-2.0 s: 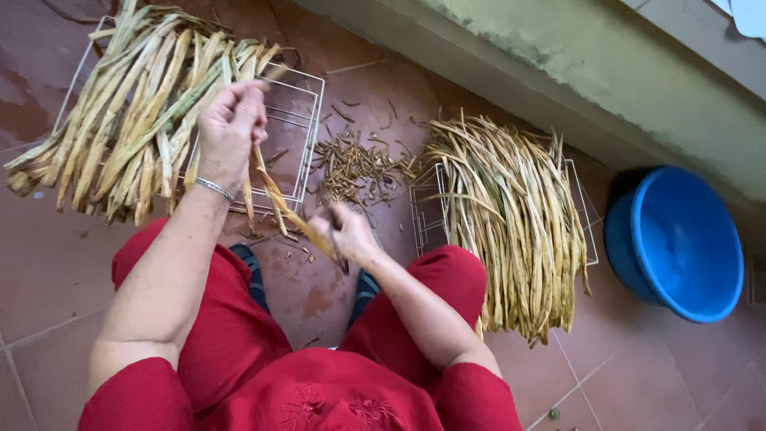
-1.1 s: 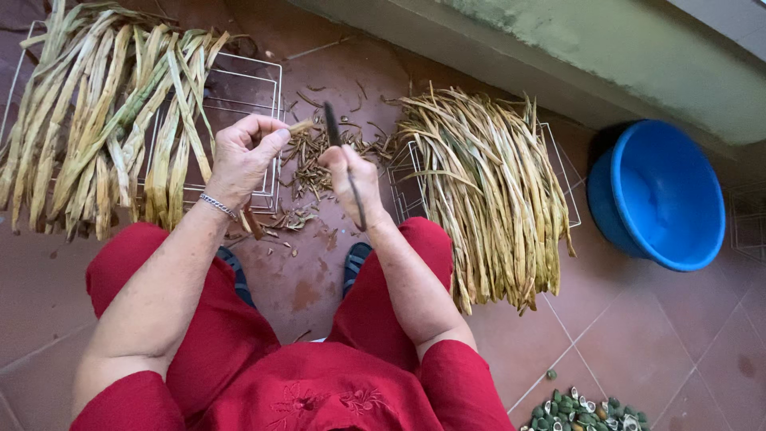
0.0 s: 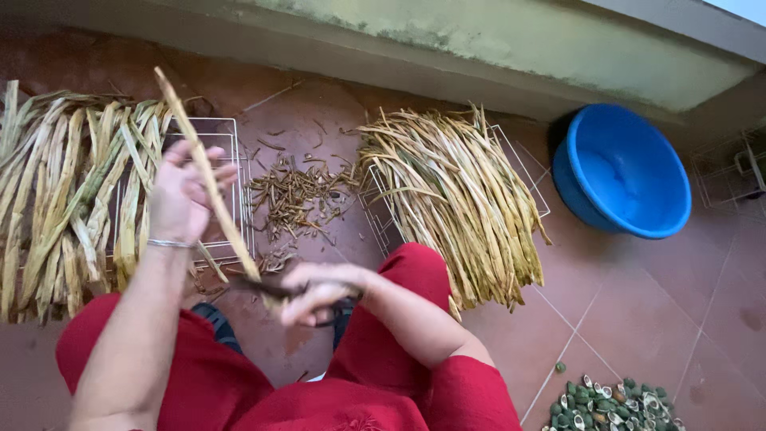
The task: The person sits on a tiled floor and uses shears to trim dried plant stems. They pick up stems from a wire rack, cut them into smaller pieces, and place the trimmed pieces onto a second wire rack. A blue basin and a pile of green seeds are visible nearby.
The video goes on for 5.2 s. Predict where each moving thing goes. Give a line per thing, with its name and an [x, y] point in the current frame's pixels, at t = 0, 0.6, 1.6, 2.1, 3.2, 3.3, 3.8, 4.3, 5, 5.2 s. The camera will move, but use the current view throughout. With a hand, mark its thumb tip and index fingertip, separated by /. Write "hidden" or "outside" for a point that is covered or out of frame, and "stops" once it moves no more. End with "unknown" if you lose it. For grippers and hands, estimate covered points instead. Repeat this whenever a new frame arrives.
black metal shears: [283, 293] [272, 271] [271, 209] [275, 204] [520, 218] [520, 237] [504, 294] [419, 212] [274, 215] [278, 209]
dried yellow-brown stem: [213, 192] [194, 212] [235, 243] [230, 254] [513, 187] [516, 202] hidden hidden hidden hidden
dried tan stem with brown end: hidden hidden hidden hidden hidden [153, 247] [187, 173] [246, 198] [221, 210] [222, 215]
left hand: [190, 160]/[191, 145] [192, 161]/[192, 152] [243, 183]/[245, 186] [253, 196]/[254, 200] [188, 236]/[195, 224] [184, 230]/[190, 220] [190, 184]/[203, 170] [249, 177]/[260, 178] [235, 184]/[234, 185] [247, 188]/[245, 186]
right hand: [287, 320]/[292, 320] [255, 290]/[252, 270] [260, 210]/[257, 211] [265, 205]/[267, 210] [545, 199]/[533, 189] [549, 224]/[535, 212] [534, 295]/[520, 292] [428, 214]/[404, 198] [265, 219]/[267, 197] [269, 212]/[269, 203]

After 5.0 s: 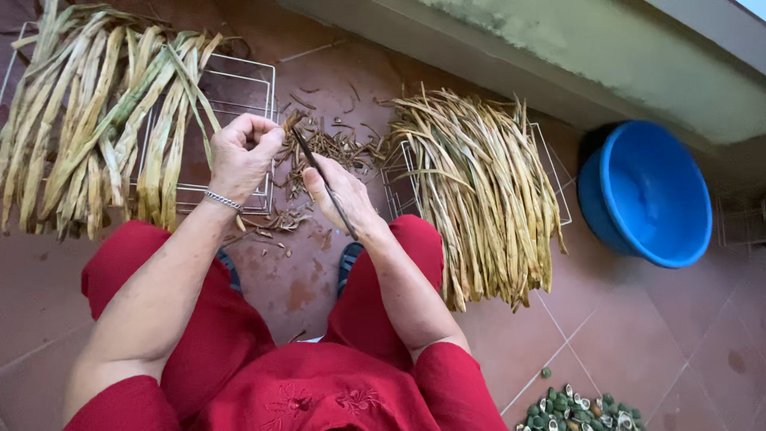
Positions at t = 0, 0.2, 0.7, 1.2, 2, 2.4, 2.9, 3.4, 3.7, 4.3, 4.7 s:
black metal shears: [316, 170] [319, 166] [322, 168] [317, 169] [351, 154] [367, 151] [301, 280] [286, 236] [331, 160] [360, 152] [308, 188]
dried tan stem with brown end: [261, 156] [261, 161] [267, 161] [267, 160] [297, 159] [269, 168] [245, 181] [208, 164] [243, 135] [252, 141] [261, 137]
left hand: [280, 131]/[278, 132] [290, 138]/[288, 136] [293, 136]/[295, 134] [293, 135]/[293, 140] [306, 154]/[315, 140] [250, 115]/[216, 96] [190, 78]/[202, 83] [216, 83]/[229, 78] [262, 124]/[273, 117] [273, 128]/[283, 128] [246, 90]/[263, 103]
right hand: [308, 172]/[310, 151] [312, 166]/[309, 157] [318, 170]/[310, 169] [311, 173]/[315, 170] [325, 152]/[326, 150] [343, 152]/[347, 138] [320, 301]/[299, 296] [282, 256]/[283, 240] [327, 159]/[311, 158] [350, 153]/[343, 159] [283, 213]/[292, 186]

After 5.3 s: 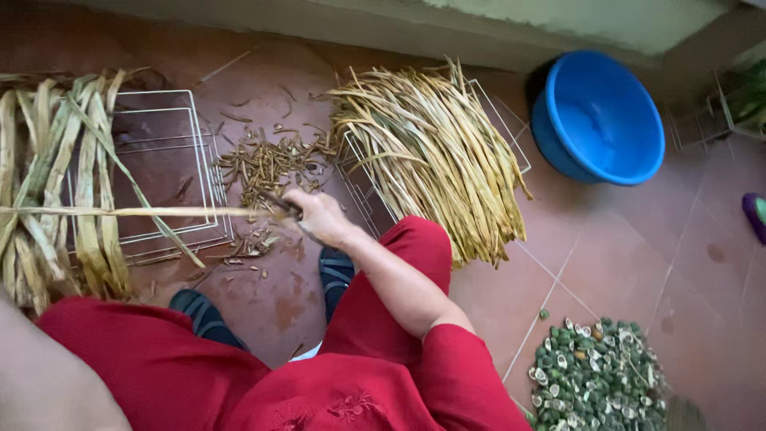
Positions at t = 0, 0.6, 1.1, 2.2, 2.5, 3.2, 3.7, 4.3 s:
black metal shears: [287, 206] [491, 124] [500, 187] [314, 155] [291, 230] [272, 242] [263, 176] [269, 176]
dried tan stem with brown end: [138, 212] [480, 160] [480, 154] hidden hidden hidden hidden hidden
thin pale green stem: [129, 180] [129, 180] [130, 207] [183, 210] [180, 233] [100, 217] [163, 178] [180, 186]
left hand: outside/[4, 163] [151, 191]/[140, 177] [164, 224]/[168, 218] [193, 173]/[160, 160] [136, 153]/[141, 151] [134, 142]/[145, 132] [196, 181]/[205, 177] [213, 183]/[222, 179]
right hand: [282, 215]/[283, 200] [479, 125]/[488, 123] [482, 183]/[500, 185] [290, 174]/[294, 166] [288, 263]/[283, 250] [256, 259]/[256, 244] [264, 174]/[248, 183] [275, 155]/[257, 188]

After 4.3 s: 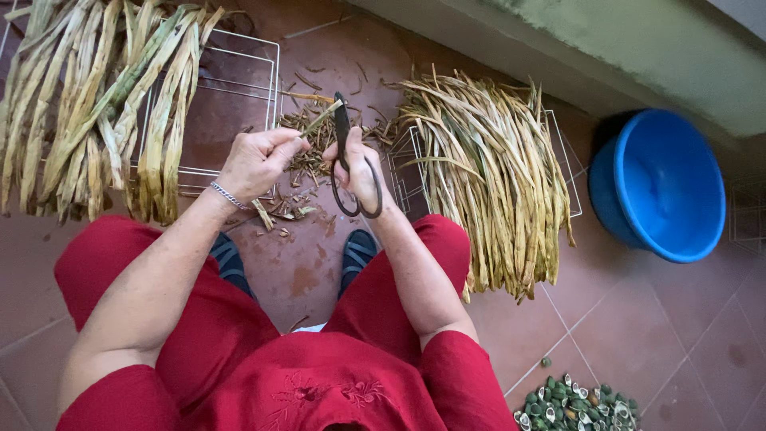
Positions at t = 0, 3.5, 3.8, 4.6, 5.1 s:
black metal shears: [345, 150] [571, 217] [532, 170] [329, 160] [302, 166]
thin pale green stem: [293, 139] [554, 200] hidden hidden hidden
long dried golden stem: hidden hidden hidden [160, 145] [275, 165]
left hand: [294, 141]/[302, 140] [155, 133]/[149, 125] [124, 145]/[127, 135] [175, 141]/[165, 122] [287, 228]/[277, 192]
right hand: [359, 131]/[328, 158] [552, 207]/[563, 208] [517, 160]/[511, 156] [308, 155]/[309, 154] [270, 174]/[283, 161]

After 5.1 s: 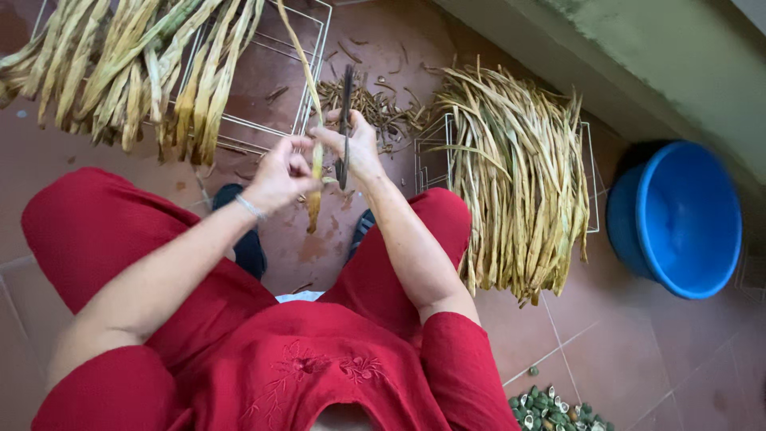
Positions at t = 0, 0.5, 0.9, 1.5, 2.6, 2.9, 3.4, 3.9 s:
black metal shears: [345, 125] [309, 190] [304, 229] [342, 141] [502, 141] [512, 145] [408, 126] [414, 124]
long dried golden stem: [318, 120] [258, 123] [214, 152] [260, 181] [375, 141] [384, 57] [305, 103] [353, 146]
left hand: [317, 185]/[313, 149] [221, 56]/[251, 68] [211, 30]/[225, 34] [306, 112]/[310, 114] [287, 190]/[292, 184] [283, 124]/[283, 143] [247, 78]/[266, 99] [335, 158]/[336, 170]
right hand: [314, 127]/[327, 117] [297, 206]/[294, 188] [296, 241]/[293, 217] [338, 141]/[329, 139] [516, 118]/[505, 116] [522, 124]/[510, 116] [397, 118]/[390, 113] [382, 123]/[393, 111]

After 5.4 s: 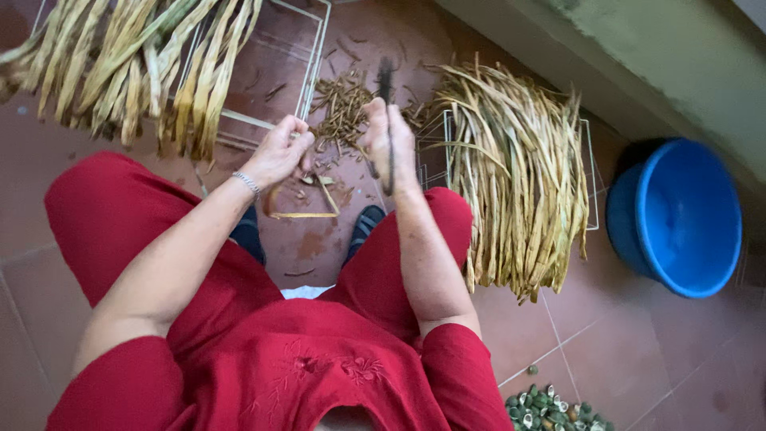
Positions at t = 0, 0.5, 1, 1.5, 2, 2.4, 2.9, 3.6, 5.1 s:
black metal shears: [385, 117] [362, 124] [351, 123] [393, 110] [359, 114] [338, 116] [331, 120] [345, 118] [334, 253]
long dried golden stem: [275, 210] [229, 207] [269, 181] [310, 145] [290, 162] [290, 161] [287, 164] [293, 159] [258, 117]
dried yellow-green stem: hidden [221, 57] [257, 45] [301, 40] [300, 24] [301, 23] [301, 21] [287, 25] [260, 107]
left hand: [313, 135]/[306, 130] [225, 119]/[204, 110] [266, 98]/[268, 108] [322, 131]/[315, 115] [318, 86]/[320, 84] [314, 84]/[317, 82] [306, 85]/[311, 85] [311, 99]/[314, 94] [202, 3]/[223, 4]
right hand: [371, 108]/[365, 112] [343, 122]/[353, 116] [320, 143]/[331, 113] [359, 113]/[373, 98] [346, 116]/[350, 94] [323, 123]/[341, 96] [317, 125]/[338, 123] [308, 134]/[326, 105] [329, 266]/[328, 257]

